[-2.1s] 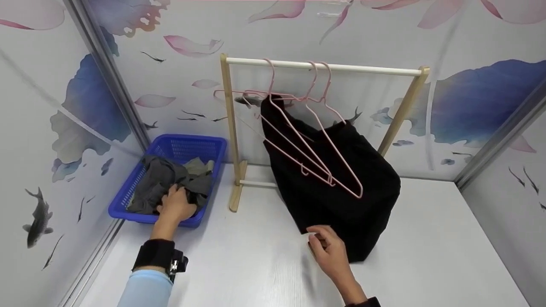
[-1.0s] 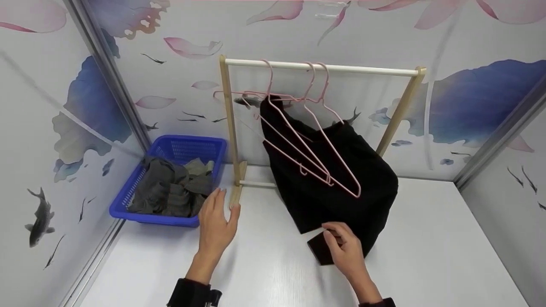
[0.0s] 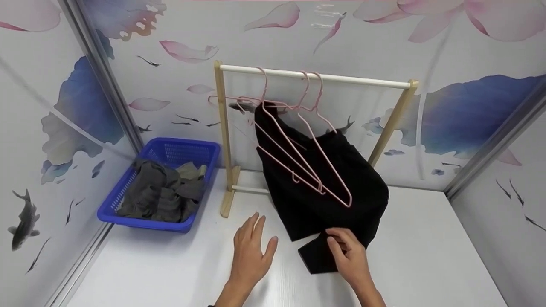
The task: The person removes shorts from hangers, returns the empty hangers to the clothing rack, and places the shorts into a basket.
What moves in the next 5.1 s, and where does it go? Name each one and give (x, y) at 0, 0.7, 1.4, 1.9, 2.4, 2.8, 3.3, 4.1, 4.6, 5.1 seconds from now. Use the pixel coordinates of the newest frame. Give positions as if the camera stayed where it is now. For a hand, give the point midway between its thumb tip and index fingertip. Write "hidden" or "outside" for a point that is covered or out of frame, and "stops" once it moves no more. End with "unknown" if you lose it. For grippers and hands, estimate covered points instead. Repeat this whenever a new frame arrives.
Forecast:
black shorts: (324, 193) (324, 193) (324, 193) (324, 193) (324, 193) (326, 193) (322, 192) (325, 192) (331, 191) (340, 194)
pink wire hanger: (315, 137) (315, 137) (315, 137) (315, 137) (315, 137) (315, 139) (313, 139) (317, 140) (326, 137) (337, 140)
left hand: (274, 225) (284, 233) (293, 218) (298, 208) (300, 200) (299, 198) (297, 197) (294, 198) (292, 199) (288, 200)
right hand: (331, 234) (348, 228) (378, 203) (385, 185) (383, 179) (373, 173) (364, 179) (377, 176) (389, 175) (402, 182)

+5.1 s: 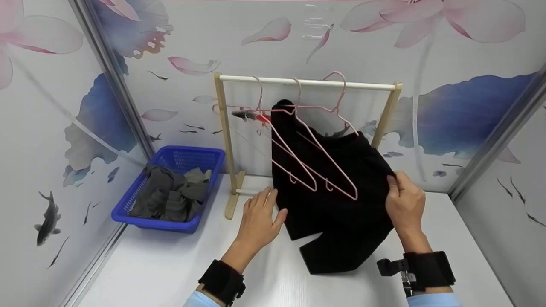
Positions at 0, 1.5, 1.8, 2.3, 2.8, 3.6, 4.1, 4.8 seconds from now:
black shorts: (334, 193) (339, 206) (338, 210) (336, 217) (334, 224) (324, 231) (316, 233) (311, 238)
pink wire hanger: (329, 141) (340, 165) (340, 172) (336, 183) (330, 194) (320, 212) (310, 220) (300, 230)
left hand: (285, 199) (281, 204) (280, 206) (279, 208) (277, 211) (273, 217) (269, 217) (256, 213)
right hand: (392, 179) (396, 204) (394, 212) (391, 224) (385, 232) (375, 249) (370, 249) (371, 255)

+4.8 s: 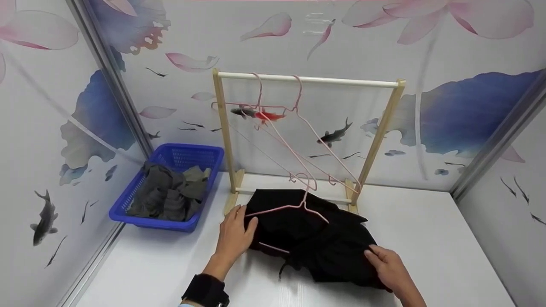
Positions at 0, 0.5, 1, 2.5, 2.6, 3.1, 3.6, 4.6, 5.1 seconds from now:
pink wire hanger: (300, 229) (294, 239) (291, 241) (313, 225) stops
left hand: (255, 212) (250, 217) (246, 226) (261, 202) (262, 202) (266, 204) (260, 201) (251, 194) (248, 191)
right hand: (372, 255) (369, 261) (365, 261) (355, 234) (354, 232) (352, 237) (355, 239) stops

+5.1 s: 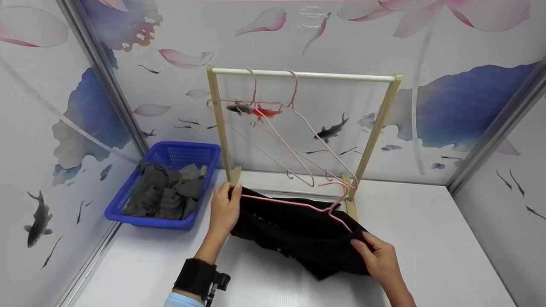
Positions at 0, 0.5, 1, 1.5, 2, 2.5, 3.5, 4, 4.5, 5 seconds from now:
left hand: (245, 189) (242, 189) (240, 188) (237, 185) (233, 186) (248, 189) (250, 204) (253, 209) stops
right hand: (355, 237) (353, 245) (361, 249) (359, 248) (358, 249) (363, 247) (367, 252) (366, 253) (365, 249) (363, 247)

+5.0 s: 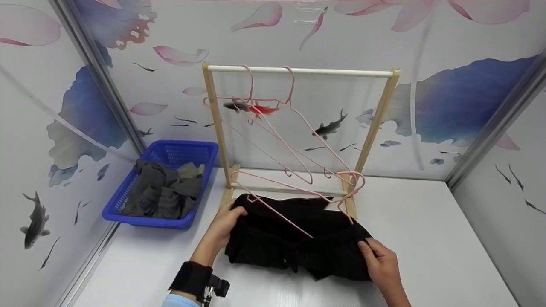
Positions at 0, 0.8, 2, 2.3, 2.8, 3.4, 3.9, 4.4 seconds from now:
pink wire hanger: (311, 211) (310, 209) (305, 208) (301, 212) (294, 224) stops
left hand: (254, 210) (254, 202) (274, 193) (288, 196) (295, 207) (289, 205) stops
right hand: (362, 244) (357, 241) (351, 237) (347, 236) (345, 238) (348, 232) (351, 228) (354, 226)

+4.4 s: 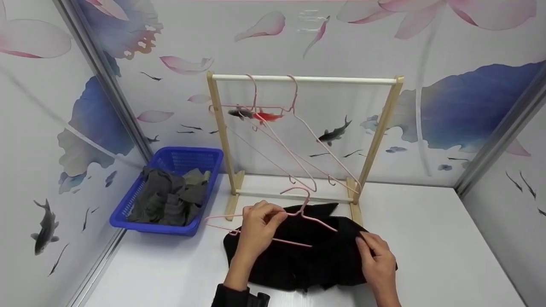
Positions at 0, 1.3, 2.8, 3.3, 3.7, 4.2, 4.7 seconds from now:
pink wire hanger: (294, 229) (276, 236) (277, 226) (281, 229) (283, 228) (288, 234) (293, 236)
left hand: (290, 214) (269, 221) (268, 216) (270, 215) (274, 217) (282, 220) (289, 221)
right hand: (359, 234) (367, 237) (385, 246) (383, 249) (390, 242) (371, 237) (367, 248)

